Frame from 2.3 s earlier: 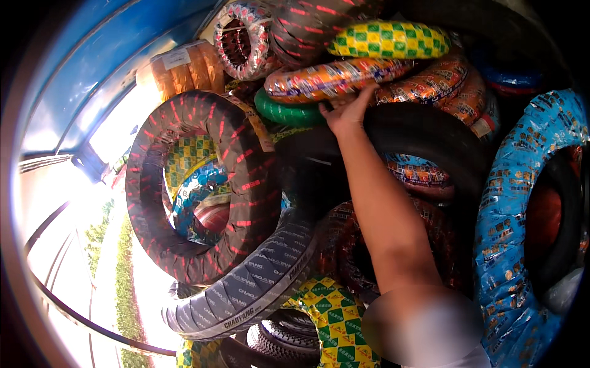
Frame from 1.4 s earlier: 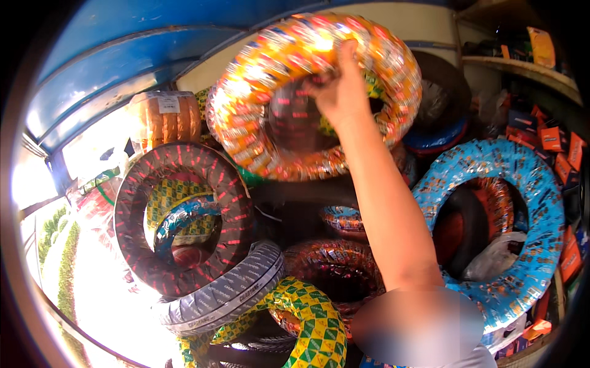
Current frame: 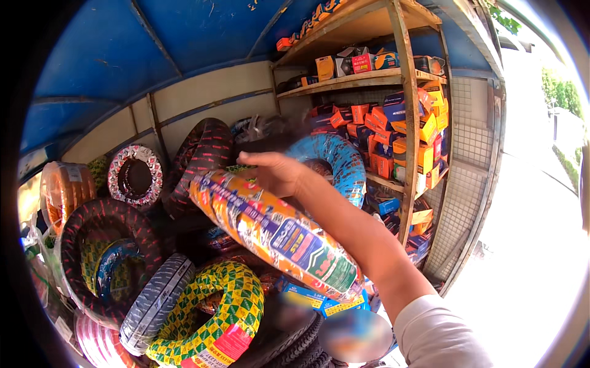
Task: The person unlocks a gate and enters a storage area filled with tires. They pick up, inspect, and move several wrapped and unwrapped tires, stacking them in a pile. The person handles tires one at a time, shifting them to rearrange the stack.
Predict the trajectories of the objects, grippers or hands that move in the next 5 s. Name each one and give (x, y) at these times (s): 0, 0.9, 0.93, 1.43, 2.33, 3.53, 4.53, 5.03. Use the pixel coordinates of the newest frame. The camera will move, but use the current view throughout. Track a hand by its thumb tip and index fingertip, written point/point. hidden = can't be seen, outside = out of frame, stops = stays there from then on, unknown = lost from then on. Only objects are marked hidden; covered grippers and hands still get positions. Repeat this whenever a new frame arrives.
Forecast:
orange-wrapped tire: (275, 235) (251, 297) (250, 298) (279, 208) (276, 76) (259, 132) stops
light blue wrapped tire: (324, 175) (324, 175) (324, 175) (324, 175) (324, 175) (314, 194) (283, 184) (260, 144)
right hand: (242, 151)/(228, 167) (335, 343)/(333, 299) (333, 340)/(331, 299) (328, 221)/(336, 203) (296, 82)/(311, 79) (376, 190)/(368, 192) (270, 207)/(272, 187) (247, 113)/(247, 109)

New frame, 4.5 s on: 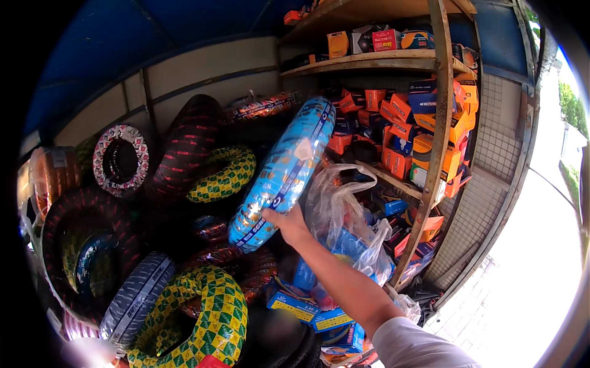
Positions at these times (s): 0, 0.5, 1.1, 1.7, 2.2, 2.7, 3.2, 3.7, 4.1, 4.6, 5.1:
light blue wrapped tire: (282, 175) (254, 125) (264, 201) (294, 212) (318, 224) (300, 212) (322, 203) stops
right hand: (261, 207)/(267, 180) (236, 87)/(241, 83) (302, 119)/(258, 123) (344, 147)/(300, 143) (401, 175)/(383, 172) (337, 211)/(361, 185) (343, 198)/(354, 185) (435, 153)/(447, 140) (458, 136)/(457, 127) (431, 176)/(433, 167) (422, 190)/(428, 187)

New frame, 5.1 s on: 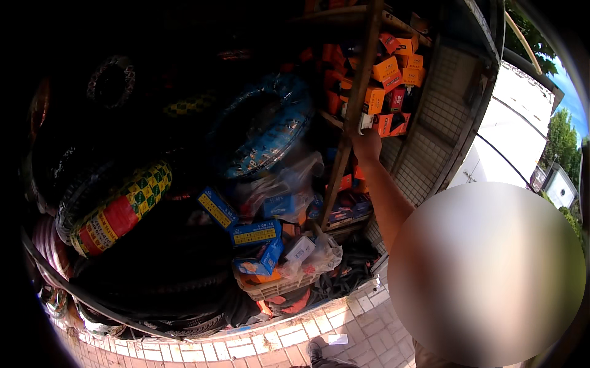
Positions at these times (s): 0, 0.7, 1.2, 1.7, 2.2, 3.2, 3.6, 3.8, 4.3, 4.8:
orange-wrapped tire: (176, 182) (176, 182) (176, 182) (176, 182) (176, 182) (176, 182) (172, 185) (172, 194) (160, 166) (136, 108)
grey-wrapped Chaoyang tire: (81, 198) (81, 198) (81, 198) (81, 198) (81, 198) (81, 198) (106, 178) (103, 188) (109, 165) (104, 149)
left hand: outside outside (281, 338)/(277, 315) (269, 205)/(267, 204) (229, 145)/(230, 153) (97, 129)/(94, 122) (120, 157)/(106, 153) (125, 173)/(108, 169) (104, 169)/(98, 166) (103, 170)/(92, 164)
right hand: (349, 126)/(359, 128) (337, 148)/(341, 154) (343, 147)/(348, 154) (378, 188)/(383, 188) (374, 203)/(379, 205) (246, 203)/(248, 198) (182, 223)/(179, 216) (186, 230)/(185, 226) (170, 176)/(165, 173) (133, 98)/(134, 118)

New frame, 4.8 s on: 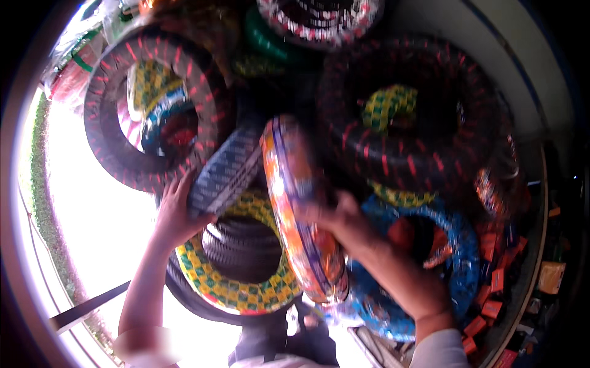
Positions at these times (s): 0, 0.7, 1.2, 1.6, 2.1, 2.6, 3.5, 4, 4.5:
orange-wrapped tire: (302, 210) (375, 158) (362, 197) (319, 183) (413, 191) (497, 168) (525, 133) (525, 133) (497, 121)
grey-wrapped Chaoyang tire: (224, 170) (249, 218) stops
black-wrapped tire with red marks: (410, 112) (410, 112) (410, 112) (410, 112) (410, 112) (410, 112) (408, 132) (174, 156) (197, 137)
left hand: (213, 216)/(199, 173) (340, 110)/(385, 127) (311, 258)/(336, 211) (212, 132)/(294, 124) (357, 161)/(389, 169) (506, 229)/(498, 213) (352, 245)/(372, 137) (71, 130)/(86, 117) (319, 144)/(317, 124)
right hand: (304, 210)/(299, 182) (441, 253)/(407, 197) (435, 242)/(393, 155) (382, 255)/(332, 180) (380, 342)/(422, 245) (509, 289)/(513, 265) (475, 213)/(445, 152) (237, 200)/(248, 147) (473, 169)/(494, 152)

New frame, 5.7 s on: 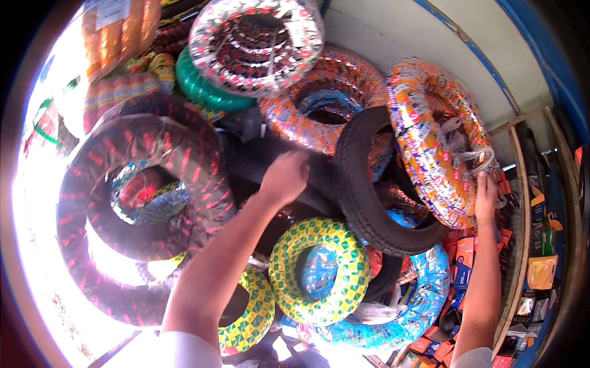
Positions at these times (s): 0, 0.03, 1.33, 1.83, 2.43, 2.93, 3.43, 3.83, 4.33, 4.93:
orange-wrapped tire: (447, 175) (442, 174) (445, 180) (444, 173) (437, 182) (416, 164) stops
orange-wrapped tire: (441, 133) (438, 133) (449, 125) (455, 119) (446, 118) (372, 117) stops
orange-wrapped tire: (324, 103) (324, 103) (336, 110) (326, 134) (313, 217) (271, 212) (351, 179) (346, 167) (328, 229) (292, 246)
left hand: (308, 172)/(304, 161) (313, 166)/(309, 148) (327, 153)/(324, 127) (295, 186)/(299, 159) (308, 300)/(306, 259) (199, 218)/(234, 205) (265, 210)/(306, 118) (275, 173)/(336, 155) (219, 226)/(293, 184) (301, 74)/(345, 121)
right hand: (482, 173)/(476, 176) (481, 172)/(475, 175) (418, 194)/(428, 168) (444, 203)/(462, 176) (445, 210)/(454, 177) (347, 286)/(375, 222) (424, 252)/(402, 171) (481, 72)/(409, 51) (494, 109)/(423, 67) (427, 236)/(384, 169)

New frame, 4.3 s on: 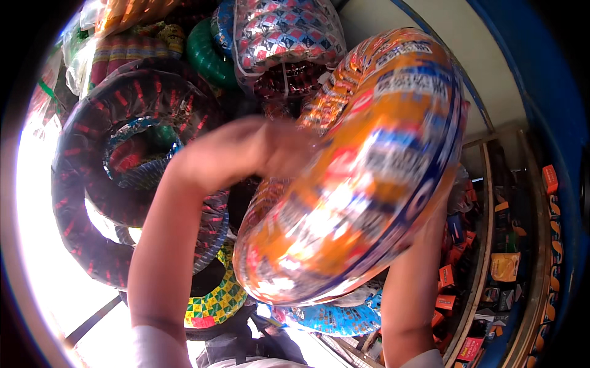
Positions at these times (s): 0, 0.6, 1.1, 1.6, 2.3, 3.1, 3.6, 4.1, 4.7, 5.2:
orange-wrapped tire: (393, 162) (393, 162) (393, 162) (393, 162) (393, 162) (393, 162) (393, 162) (393, 162) (406, 141) (375, 109)
orange-wrapped tire: (359, 115) (359, 115) (359, 115) (359, 115) (359, 115) (359, 115) (359, 115) (359, 115) (368, 107) (387, 144)
orange-wrapped tire: (350, 167) (329, 173) (321, 166) (347, 209) (328, 228) (334, 280) (332, 310) stops
unwrapped black tire: (378, 242) (378, 242) (378, 242) (378, 242) (378, 242) (378, 242) (392, 223) (388, 229) (391, 222) (391, 220)
left hand: (278, 148)/(310, 145) (369, 64)/(366, 101) (365, 47)/(367, 80) (399, 255)/(372, 210) (262, 207)/(250, 190) (308, 235)/(296, 211) (328, 269)/(321, 251) (386, 213)/(393, 177) (433, 155)/(425, 128) (426, 101)/(415, 94)
right hand: (464, 112)/(419, 78) (414, 186)/(381, 142) (422, 178)/(378, 127) (452, 255)/(428, 218) (382, 274)/(392, 253) (381, 341)/(390, 327) (407, 268)/(419, 255) (419, 244)/(430, 240) (410, 245)/(430, 238) (407, 231)/(433, 220)

